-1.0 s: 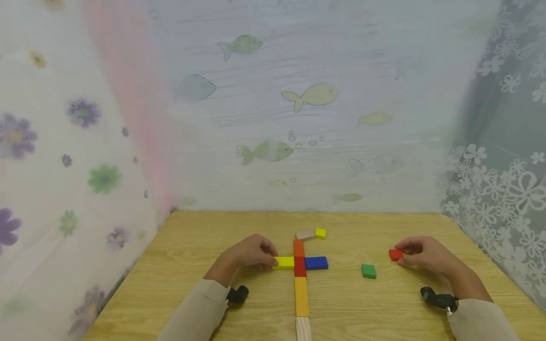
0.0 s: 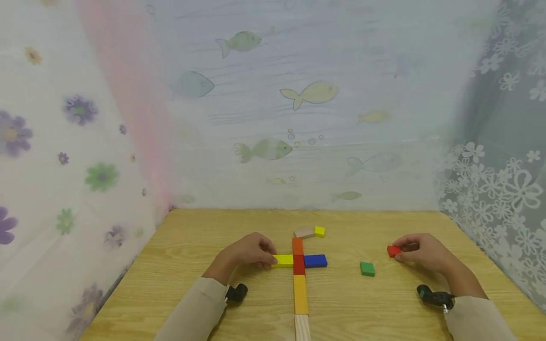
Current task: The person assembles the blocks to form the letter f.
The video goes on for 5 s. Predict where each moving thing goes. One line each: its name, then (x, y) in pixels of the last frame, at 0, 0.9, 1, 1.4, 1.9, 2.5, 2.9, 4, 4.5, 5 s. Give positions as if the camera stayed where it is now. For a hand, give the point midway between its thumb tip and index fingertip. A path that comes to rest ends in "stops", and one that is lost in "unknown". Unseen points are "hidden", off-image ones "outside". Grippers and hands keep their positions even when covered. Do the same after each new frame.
small red square block: (393, 250) (378, 238) (374, 237) (361, 233) (355, 230) (347, 227) (340, 232) (336, 237) stops
right hand: (391, 252) (374, 240) (371, 239) (359, 234) (352, 231) (345, 228) (338, 233) (333, 237) stops

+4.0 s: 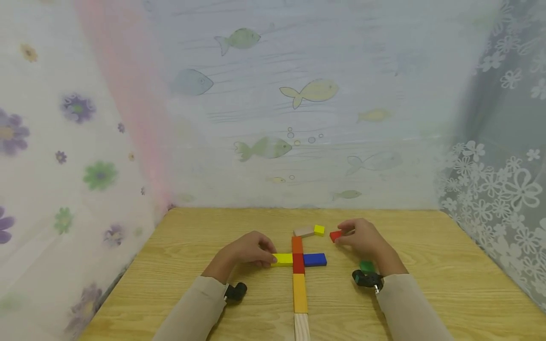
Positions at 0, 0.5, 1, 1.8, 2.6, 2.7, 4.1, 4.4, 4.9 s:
right hand: (333, 236) (334, 238) (331, 237) (330, 237) (329, 237) (329, 236) (345, 239) (351, 245) (358, 256)

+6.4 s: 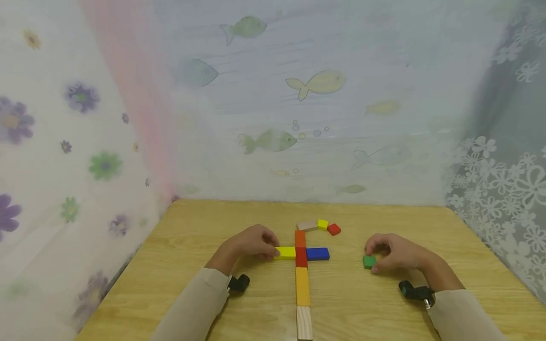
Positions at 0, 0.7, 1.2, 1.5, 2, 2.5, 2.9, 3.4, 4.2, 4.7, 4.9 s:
small green square block: (369, 261) (368, 259) (365, 254) (360, 248) (354, 240) (349, 235) (345, 238) stops
right hand: (368, 261) (366, 259) (364, 255) (359, 249) (351, 241) (346, 236) (342, 238) stops

